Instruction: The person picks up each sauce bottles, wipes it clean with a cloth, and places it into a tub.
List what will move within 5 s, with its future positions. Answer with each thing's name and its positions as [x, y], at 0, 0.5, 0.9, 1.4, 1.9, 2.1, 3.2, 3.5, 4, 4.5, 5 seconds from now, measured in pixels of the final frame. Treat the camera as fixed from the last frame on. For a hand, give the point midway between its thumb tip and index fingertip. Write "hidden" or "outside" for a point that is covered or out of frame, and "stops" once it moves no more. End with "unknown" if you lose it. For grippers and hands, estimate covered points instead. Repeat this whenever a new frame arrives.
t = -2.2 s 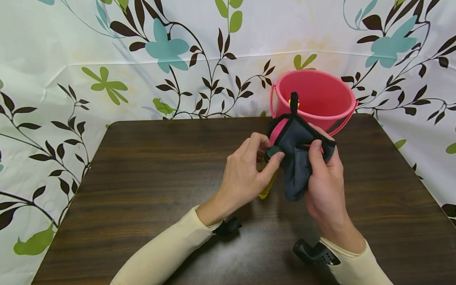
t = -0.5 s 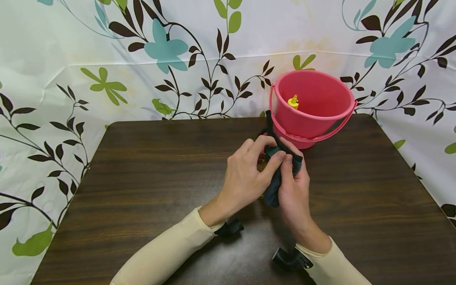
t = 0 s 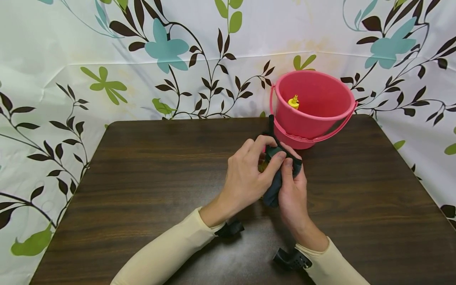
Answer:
dark gray and pink cloth: [278, 173] [277, 175] [276, 185] [274, 188] [277, 181] [279, 178] [298, 148] [299, 151] [298, 154] [296, 157] [291, 165]
right hand: [277, 151] [276, 156] [271, 162] [267, 165] [273, 154] [276, 149] [308, 126] [307, 131] [305, 134] [301, 139] [288, 149]

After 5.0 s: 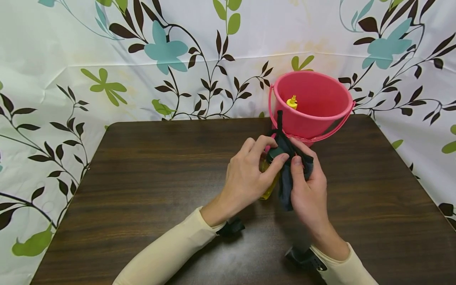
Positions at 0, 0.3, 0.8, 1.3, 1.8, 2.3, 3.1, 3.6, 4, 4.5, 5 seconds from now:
dark gray and pink cloth: [289, 164] [284, 165] [279, 174] [278, 177] [275, 186] [274, 189] [279, 182] [290, 161] [295, 152] [303, 150] [303, 150]
right hand: [286, 148] [277, 152] [276, 155] [277, 158] [274, 165] [268, 170] [274, 156] [288, 143] [301, 134] [313, 130] [311, 132]

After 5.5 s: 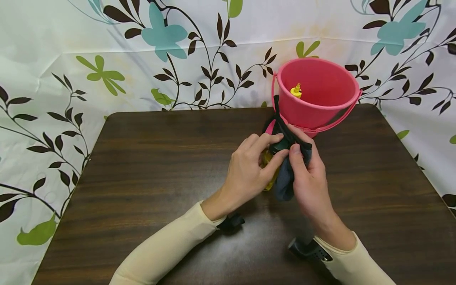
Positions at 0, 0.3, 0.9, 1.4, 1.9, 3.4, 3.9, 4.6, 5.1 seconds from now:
dark gray and pink cloth: [287, 158] [285, 158] [281, 165] [279, 172] [277, 181] [297, 145] [307, 140] [302, 144] [296, 147]
right hand: [285, 134] [283, 136] [280, 141] [277, 148] [270, 156] [302, 123] [320, 117] [311, 123] [299, 127]

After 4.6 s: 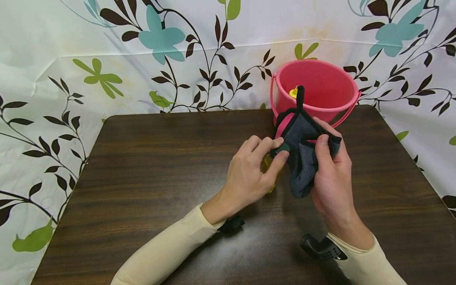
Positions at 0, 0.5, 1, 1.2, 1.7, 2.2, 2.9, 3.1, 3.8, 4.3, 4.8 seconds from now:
dark gray and pink cloth: [301, 146] [295, 150] [287, 155] [287, 155] [285, 162] [283, 166] [284, 171] [281, 181] [279, 185] [285, 176] [292, 158]
right hand: [310, 126] [298, 130] [282, 135] [282, 135] [283, 139] [280, 144] [281, 149] [276, 155] [269, 161] [278, 150] [291, 136]

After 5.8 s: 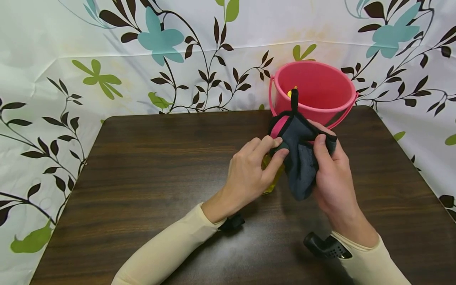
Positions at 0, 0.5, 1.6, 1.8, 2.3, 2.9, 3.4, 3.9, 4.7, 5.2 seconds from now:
dark gray and pink cloth: [301, 149] [297, 152] [296, 155] [295, 157] [291, 162] [287, 171] [283, 186] [282, 188] [282, 186] [283, 183]
right hand: [305, 128] [299, 131] [292, 137] [290, 137] [286, 144] [282, 150] [273, 165] [272, 167] [270, 162] [273, 159]

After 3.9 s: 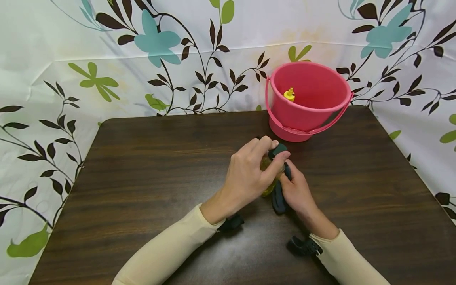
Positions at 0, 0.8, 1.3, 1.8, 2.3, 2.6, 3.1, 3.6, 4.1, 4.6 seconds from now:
dark gray and pink cloth: [279, 188] [280, 186] [280, 182] [282, 178] [287, 163] [294, 151] [300, 149] [304, 157] [324, 165] [368, 176]
right hand: [269, 167] [267, 162] [270, 159] [272, 154] [281, 141] [295, 130] [305, 127] [309, 134] [331, 144] [381, 156]

